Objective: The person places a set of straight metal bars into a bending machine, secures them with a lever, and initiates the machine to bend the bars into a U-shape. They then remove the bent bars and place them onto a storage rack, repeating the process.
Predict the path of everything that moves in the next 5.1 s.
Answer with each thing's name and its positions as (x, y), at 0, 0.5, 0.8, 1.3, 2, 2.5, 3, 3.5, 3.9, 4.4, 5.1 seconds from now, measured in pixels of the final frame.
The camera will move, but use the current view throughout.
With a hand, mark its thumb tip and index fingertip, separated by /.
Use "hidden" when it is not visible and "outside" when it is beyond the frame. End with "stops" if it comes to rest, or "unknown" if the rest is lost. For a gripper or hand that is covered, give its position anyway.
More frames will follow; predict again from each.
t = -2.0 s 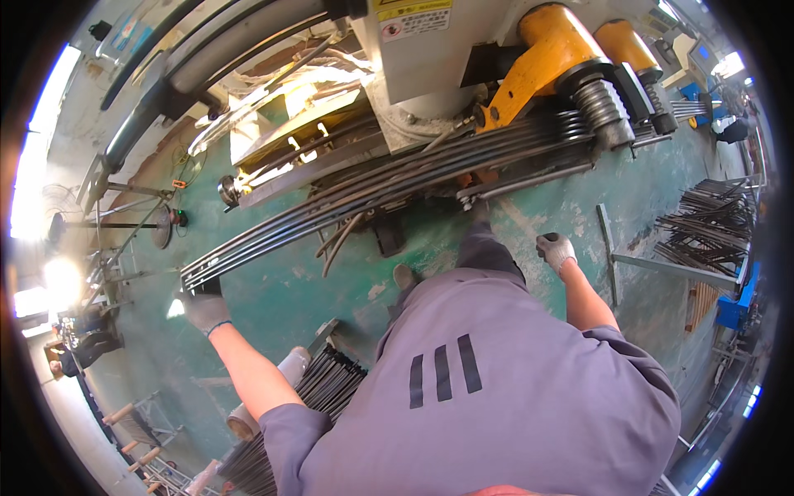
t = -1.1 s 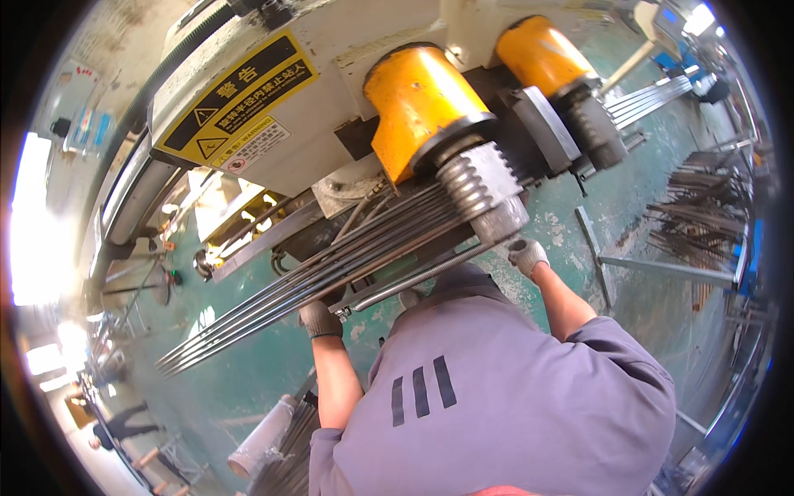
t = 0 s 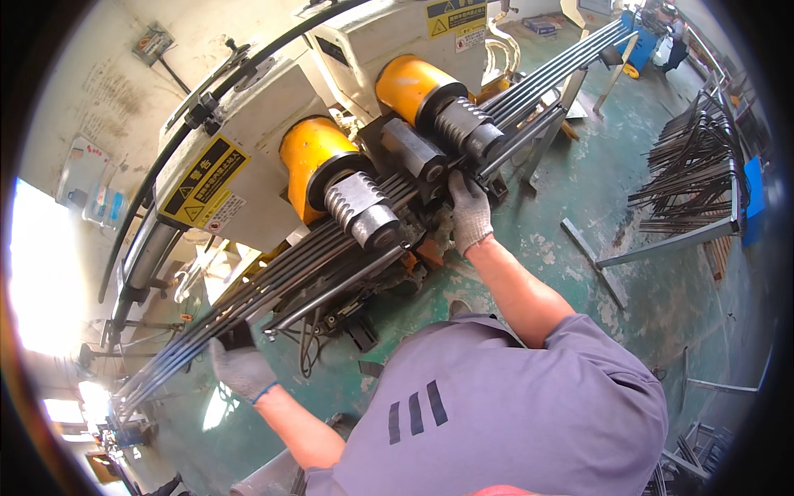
bundle of metal bars: (397, 192) (399, 191) (401, 191) (398, 193) (399, 190) (401, 189) (403, 200) (404, 196) (406, 196) (424, 204) (713, 263)
left hand: (212, 340)/(216, 318) (123, 251)/(122, 239) (160, 135)/(164, 125) (290, 19)/(276, 26) (273, 23)/(255, 30) outside (246, 58)/(245, 55) (212, 87)/(215, 72) (214, 87)/(208, 69) (204, 85)/(199, 72) (568, 306)/(568, 291)
right hand: (457, 169)/(445, 166) (443, 151)/(436, 147) (439, 147)/(439, 137) (437, 145)/(435, 138) (438, 142)/(438, 134) (436, 143)/(439, 134) (432, 156)/(432, 151) (428, 159)/(428, 150) (425, 160)/(427, 152) (427, 164)/(425, 159) (712, 239)/(712, 240)

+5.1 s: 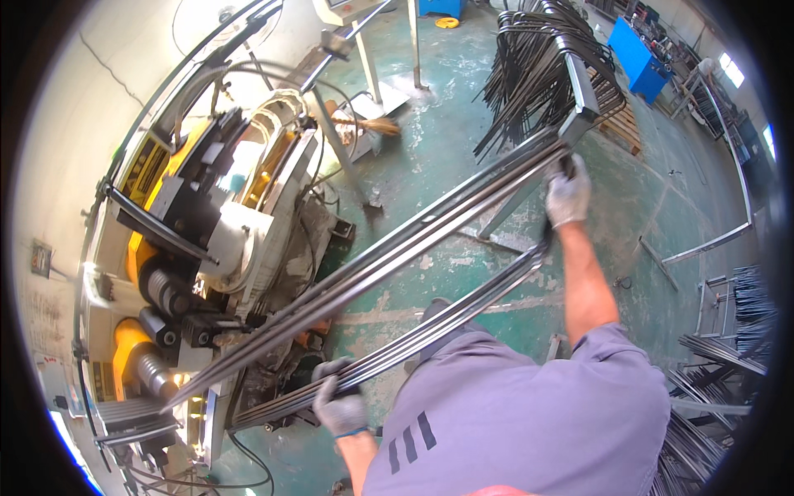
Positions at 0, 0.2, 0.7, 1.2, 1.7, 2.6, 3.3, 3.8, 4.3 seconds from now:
bundle of metal bars: (553, 205) (617, 135) hidden hidden hidden hidden hidden hidden hidden
left hand: (334, 380)/(331, 365) (411, 317)/(415, 303) (454, 277)/(444, 270) (406, 448)/(401, 445) outside outside outside outside outside
right hand: (552, 161)/(556, 159) (601, 95)/(607, 92) (547, 60)/(554, 51) (465, 300)/(462, 294) (375, 470)/(359, 465) outside outside outside/(352, 495) outside

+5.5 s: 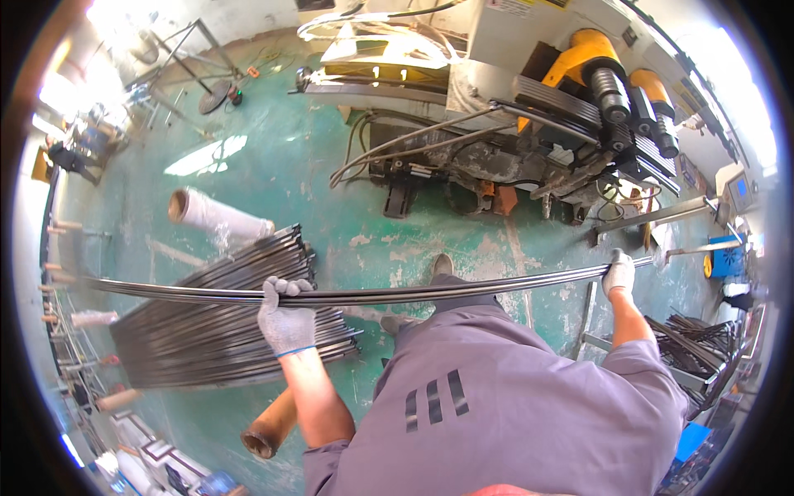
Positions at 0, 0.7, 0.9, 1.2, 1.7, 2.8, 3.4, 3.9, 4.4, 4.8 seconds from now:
bundle of metal bars: (416, 294) (532, 153) (543, 139) (539, 116) (547, 118) (536, 110) (519, 118) (505, 94) (441, 104) (432, 96)
left hand: (269, 282)/(277, 284) (363, 70)/(364, 60) (355, 76)/(358, 73) (383, 69)/(388, 68) (429, 63)/(438, 65) (394, 63)/(406, 64) (394, 64)/(405, 63) (424, 67)/(439, 69) (225, 85)/(237, 87) (239, 83)/(253, 82)
right hand: (612, 267)/(611, 259) (621, 207)/(615, 201) (628, 178)/(625, 176) (603, 131)/(601, 131) (578, 146)/(583, 139) (589, 137)/(585, 137) (593, 200)/(583, 204) (564, 189)/(559, 195) (538, 274)/(529, 281) (538, 265)/(533, 269)

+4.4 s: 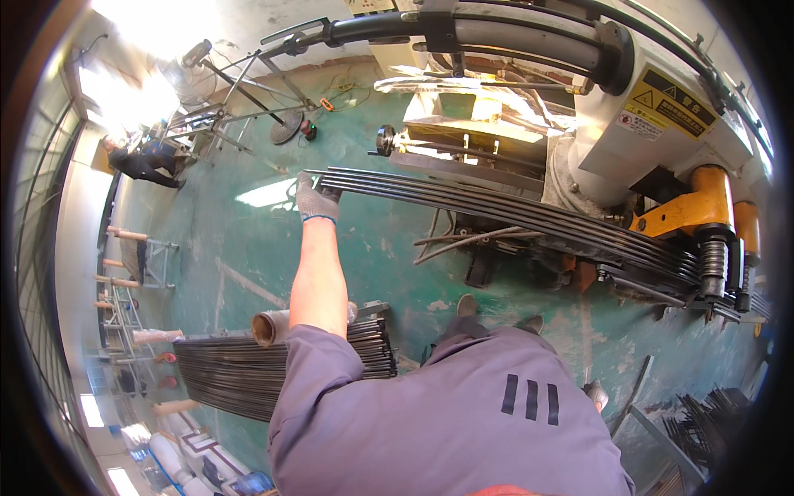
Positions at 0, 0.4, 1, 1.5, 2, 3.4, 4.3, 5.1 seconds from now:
bundle of metal bars: (546, 217) (539, 217) (600, 246) (609, 281) (628, 251) (717, 282) (722, 281) (725, 285)
left hand: (301, 173)/(315, 171) (318, 173)/(334, 170) (311, 172)/(327, 170) (501, 243)/(499, 230) (531, 240)/(535, 231) (704, 141)/(679, 113) unknown
right hand: (599, 376)/(590, 381) (601, 371)/(596, 375) (598, 361)/(593, 366) (628, 331)/(626, 331) (615, 355)/(610, 359) (718, 281)/(711, 268) (722, 260)/(723, 252) (724, 260)/(724, 254)

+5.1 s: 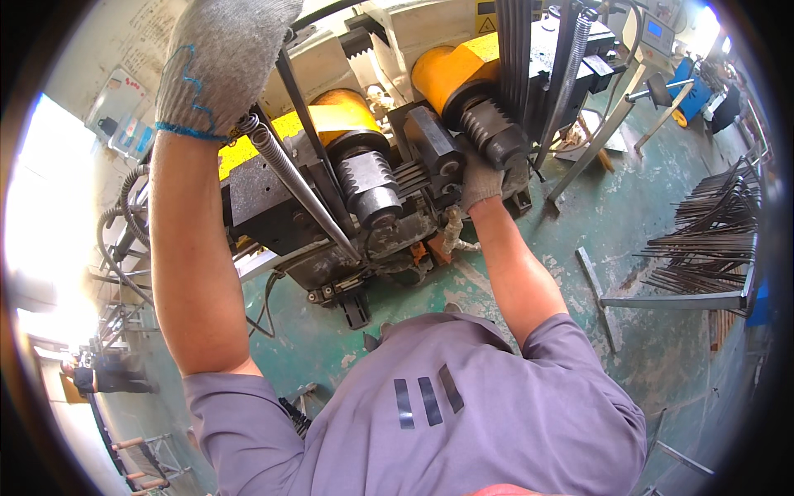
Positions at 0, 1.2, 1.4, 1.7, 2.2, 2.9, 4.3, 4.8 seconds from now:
bundle of metal bars: (411, 180) (412, 186) (411, 187) (415, 184) (419, 191) (686, 331) hidden hidden
left hand: outside (246, 49)/(245, 37) (251, 42)/(242, 31) (263, 37)/(247, 27) (256, 55)/(240, 31) (517, 347)/(517, 329) (460, 453)/(454, 448) outside
right hand: (459, 138)/(467, 128) (453, 152)/(453, 148) (451, 153)/(452, 149) (448, 155)/(449, 149) (449, 155)/(449, 148) (686, 301)/(687, 299) (614, 326)/(616, 320) (421, 425)/(413, 414)

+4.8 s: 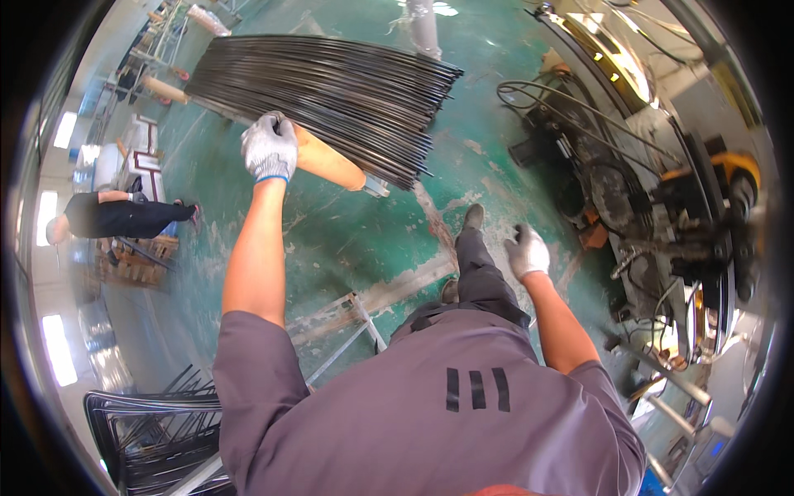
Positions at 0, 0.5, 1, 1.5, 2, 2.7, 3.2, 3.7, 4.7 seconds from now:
bundle of metal bars: hidden hidden hidden (300, 105) (332, 103) (372, 147) (484, 170) (551, 183) (675, 170)
left hand: (289, 123)/(280, 120) (286, 118)/(277, 123) (284, 123)/(279, 127) (290, 121)/(281, 125) (324, 142)/(297, 126) (387, 161)/(408, 158) (416, 117)/(426, 126) (496, 126)/(508, 136) (659, 84)/(661, 86)
right hand: (508, 241)/(518, 230) (379, 176)/(383, 167) (382, 177)/(388, 176) (372, 135)/(379, 144) (483, 170)/(498, 171) (570, 258)/(582, 260) (618, 276)/(626, 275) (644, 288)/(647, 285) (691, 273)/(692, 270)

